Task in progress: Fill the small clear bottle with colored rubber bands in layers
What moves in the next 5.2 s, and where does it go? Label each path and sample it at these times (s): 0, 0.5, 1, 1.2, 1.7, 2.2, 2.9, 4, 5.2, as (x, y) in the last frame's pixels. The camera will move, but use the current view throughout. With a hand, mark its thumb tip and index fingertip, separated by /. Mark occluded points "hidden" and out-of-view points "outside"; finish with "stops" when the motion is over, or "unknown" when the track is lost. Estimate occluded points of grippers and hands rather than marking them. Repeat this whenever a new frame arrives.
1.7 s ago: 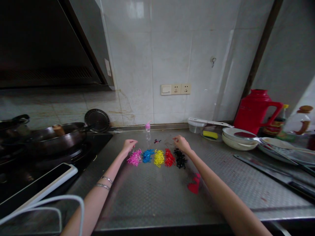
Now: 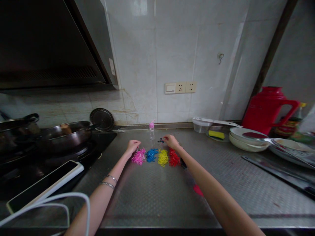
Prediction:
left hand: (141, 143)/(142, 144) (140, 142)/(141, 143) (141, 143)/(141, 144) (141, 143)/(141, 144) (156, 143)/(156, 143) (163, 143)/(161, 145) (141, 148)/(139, 150) (135, 143)/(134, 145) (154, 143)/(155, 142)
right hand: (164, 140)/(163, 139) (151, 145)/(147, 142) (175, 148)/(170, 144) (175, 151)/(171, 146) (184, 146)/(179, 143) (185, 145)/(180, 142) (184, 147)/(180, 144) (164, 140)/(161, 140) (186, 148)/(181, 145)

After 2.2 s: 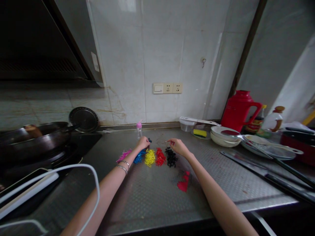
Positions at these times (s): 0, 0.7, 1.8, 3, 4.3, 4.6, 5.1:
left hand: (150, 143)/(149, 145) (127, 149)/(125, 151) (121, 145)/(120, 146) (141, 144)/(142, 143) (158, 143)/(159, 143) (162, 144)/(162, 143) (143, 139)/(144, 140)
right hand: (171, 144)/(167, 142) (171, 146)/(167, 144) (151, 140)/(149, 140) (172, 147)/(168, 144) (173, 146)/(170, 144) (173, 146)/(170, 143) (159, 141)/(157, 140)

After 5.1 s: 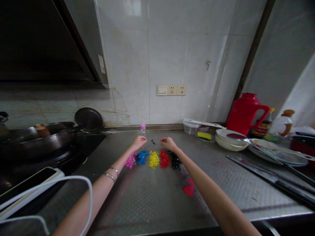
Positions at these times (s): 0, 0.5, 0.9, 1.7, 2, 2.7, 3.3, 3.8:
blue rubber band: (154, 143) hidden hidden (152, 143) (151, 143) (150, 145) (142, 152) hidden
left hand: (147, 141)/(147, 141) (144, 142)/(144, 143) (146, 143)/(147, 143) (154, 145)/(155, 146) (152, 145)/(153, 146) (151, 145)/(151, 145) (143, 152)/(144, 152) (130, 142)/(131, 144)
right hand: (163, 143)/(160, 141) (155, 143)/(154, 142) (158, 143)/(156, 140) (157, 144)/(155, 140) (160, 143)/(158, 139) (177, 148)/(172, 145) (171, 145)/(168, 143) (154, 142)/(153, 141)

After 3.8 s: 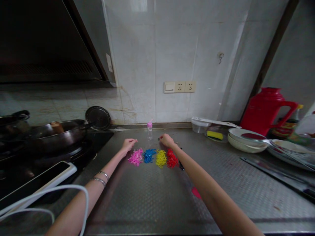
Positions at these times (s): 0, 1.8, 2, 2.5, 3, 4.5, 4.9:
small clear bottle: (150, 133) (150, 133) (150, 133) (149, 132) (152, 133) hidden (159, 137)
pink bottle cap: (150, 125) (150, 125) (150, 125) (149, 124) (152, 125) (157, 126) (158, 126)
left hand: (137, 140)/(138, 142) (136, 142)/(136, 143) (139, 140)/(138, 139) (153, 133)/(148, 126) (155, 131)/(153, 128) unknown
right hand: (161, 140)/(160, 139) (182, 145)/(179, 143) (179, 139)/(177, 138) (171, 135)/(168, 133) (162, 129)/(161, 125) (156, 131)/(157, 127) (157, 131)/(157, 127)

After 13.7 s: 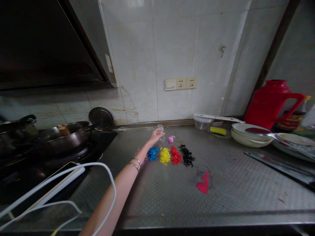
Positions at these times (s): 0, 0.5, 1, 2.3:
small clear bottle: (161, 132) (137, 133) (129, 142) (131, 144)
left hand: (165, 133)/(163, 130) (141, 132)/(139, 128) (133, 142)/(132, 139) (135, 143)/(133, 139)

